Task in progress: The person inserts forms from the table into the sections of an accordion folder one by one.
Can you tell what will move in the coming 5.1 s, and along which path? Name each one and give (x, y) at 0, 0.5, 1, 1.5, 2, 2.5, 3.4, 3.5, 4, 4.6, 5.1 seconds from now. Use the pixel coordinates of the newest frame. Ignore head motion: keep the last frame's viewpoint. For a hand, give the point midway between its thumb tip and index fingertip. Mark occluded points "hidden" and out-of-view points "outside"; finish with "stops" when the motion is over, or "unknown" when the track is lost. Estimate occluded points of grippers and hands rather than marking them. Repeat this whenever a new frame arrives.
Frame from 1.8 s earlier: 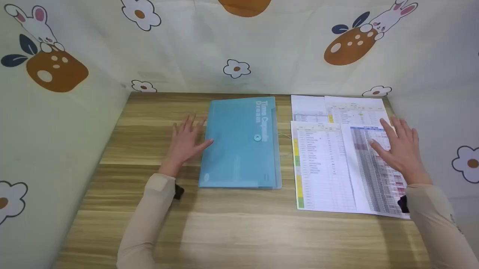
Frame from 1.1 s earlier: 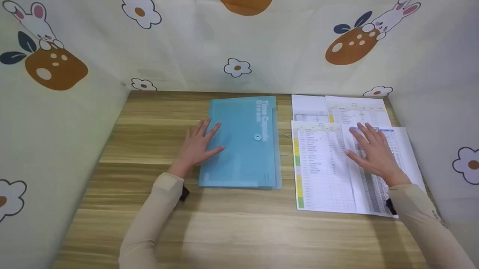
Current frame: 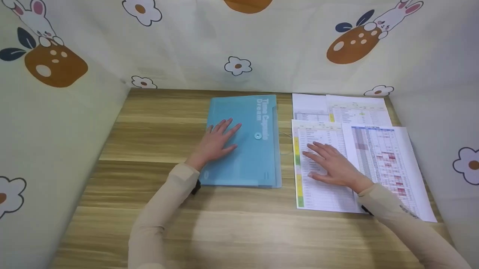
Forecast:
left hand: (236, 138) (247, 141) (254, 139) (263, 138) (266, 136) (266, 137) (269, 135) (268, 134) (274, 135) (270, 129) (265, 120)
right hand: (303, 166) (290, 181) (280, 191) stops

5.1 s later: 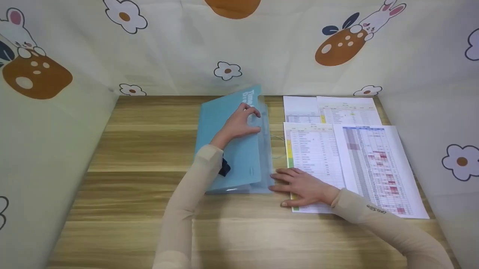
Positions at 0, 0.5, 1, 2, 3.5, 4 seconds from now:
left hand: (257, 125) (250, 119) (245, 116) stops
right hand: (274, 199) (274, 199) (274, 199) (274, 199) (364, 127) (386, 154)

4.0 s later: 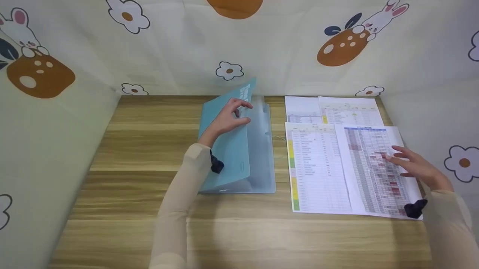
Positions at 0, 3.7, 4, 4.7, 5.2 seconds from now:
form with blue header and red cells: (377, 170) (352, 143) (337, 140) (327, 138) (318, 135)
right hand: (388, 155) (380, 152) (365, 148) (354, 143) (346, 139)

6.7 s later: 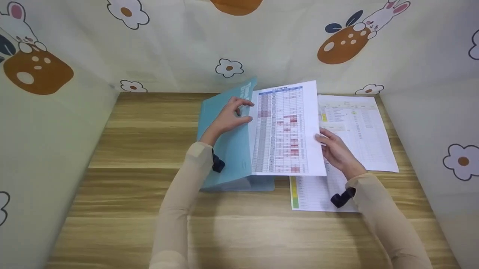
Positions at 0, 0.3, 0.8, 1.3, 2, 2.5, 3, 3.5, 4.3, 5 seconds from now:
form with blue header and red cells: (284, 130) (281, 126) (280, 128) (271, 131) (268, 134) (265, 132) (261, 132) (260, 133) (258, 135) (255, 136)
right hand: (311, 134) (308, 129) (307, 131) (296, 132) (295, 142) (292, 145) (281, 145) (273, 146) (263, 146) (255, 148)

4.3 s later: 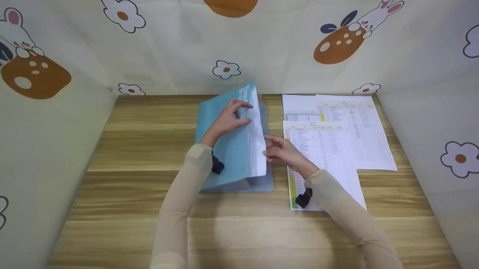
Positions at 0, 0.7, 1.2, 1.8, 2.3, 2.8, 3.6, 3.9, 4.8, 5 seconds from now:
right hand: (261, 146) (254, 148) (253, 148) (290, 135) (323, 140) (350, 152) (349, 167) (349, 167) (348, 174) (349, 171)

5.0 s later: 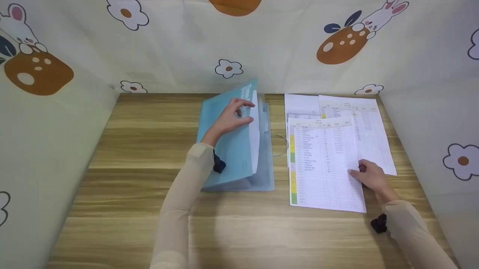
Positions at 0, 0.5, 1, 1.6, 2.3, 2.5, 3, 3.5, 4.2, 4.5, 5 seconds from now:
form with yellow and green side stripe: (324, 161) (330, 160) (334, 143) (328, 134) (318, 130) (314, 131) (305, 137) (298, 139) (290, 140) (286, 138) (284, 135)
right hand: (351, 172) (357, 165) (363, 156) (355, 150) (340, 149) (337, 151) (329, 153) (323, 155) (316, 151) (313, 147) (311, 143)

